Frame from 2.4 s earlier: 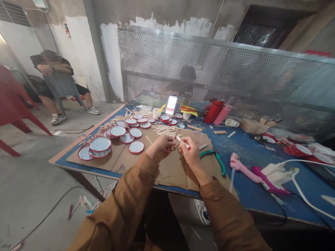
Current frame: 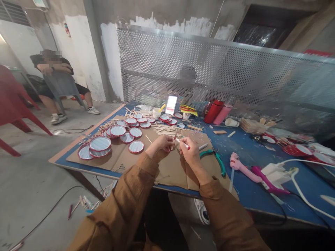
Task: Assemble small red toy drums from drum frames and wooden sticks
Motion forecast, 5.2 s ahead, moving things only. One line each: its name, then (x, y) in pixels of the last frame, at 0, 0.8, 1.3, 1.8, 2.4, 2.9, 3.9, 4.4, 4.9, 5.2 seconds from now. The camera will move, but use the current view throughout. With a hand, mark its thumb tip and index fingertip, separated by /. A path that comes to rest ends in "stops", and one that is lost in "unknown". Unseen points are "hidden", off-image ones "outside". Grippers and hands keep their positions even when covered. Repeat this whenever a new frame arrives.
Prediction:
white marker with red end: (183, 144) (182, 144) (183, 142) (182, 143) (186, 143) (190, 138) (180, 144) (181, 144) (191, 130) (189, 126)
right hand: (180, 141)/(180, 143) (180, 142)/(179, 144) (181, 141)/(180, 143) (180, 142)/(179, 143) (184, 140)/(182, 142) (188, 136)/(187, 136) (179, 144)/(176, 141) (179, 144)/(177, 142) (190, 130)/(190, 130) (188, 124)/(190, 124)

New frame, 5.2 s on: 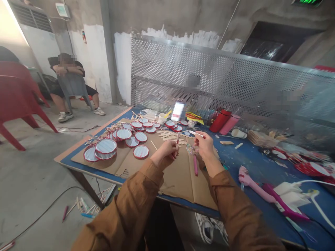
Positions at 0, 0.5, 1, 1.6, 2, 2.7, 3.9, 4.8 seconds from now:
white marker with red end: (197, 134) (202, 136) (186, 148) (188, 147) (188, 146) (222, 152) (219, 155) (219, 155)
pale pinkish-grey marker: (211, 157) (211, 157) (211, 157) (211, 157) (211, 157) (211, 157) hidden (200, 155)
right hand: (195, 132)/(196, 132) (199, 134)/(201, 136) (185, 146)/(186, 149) (187, 145)/(188, 147) (188, 145)/(188, 146) (223, 154)/(221, 151) (195, 152)/(193, 155) (205, 153)/(203, 155)

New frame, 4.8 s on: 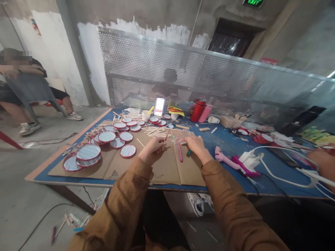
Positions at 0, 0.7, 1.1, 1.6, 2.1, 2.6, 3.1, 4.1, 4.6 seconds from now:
red-tinted wooden stick: (166, 137) (166, 137) (166, 137) (166, 137) (166, 138) (165, 136) (163, 134) (160, 131) (161, 132)
pale pinkish-grey marker: (183, 144) (191, 133) (191, 136) (178, 139) (176, 139) (179, 136) (182, 120) hidden hidden
yellow-handled tool: (151, 111) (151, 111) (151, 111) (151, 111) (151, 111) (151, 111) (151, 111) (150, 112) (158, 107)
left hand: (167, 144)/(165, 146) (166, 145)/(165, 147) (166, 145)/(165, 147) (166, 145)/(165, 147) (166, 145)/(165, 147) (166, 144)/(166, 146) (166, 139)/(165, 142) (163, 136)/(162, 139) (163, 137)/(163, 140)
right hand: (188, 142)/(186, 143) (189, 133)/(190, 132) (186, 131)/(187, 133) (176, 134)/(172, 135) (173, 135)/(172, 138) (176, 133)/(174, 134) (177, 118)/(178, 120) (152, 104)/(153, 105) (161, 103)/(165, 102)

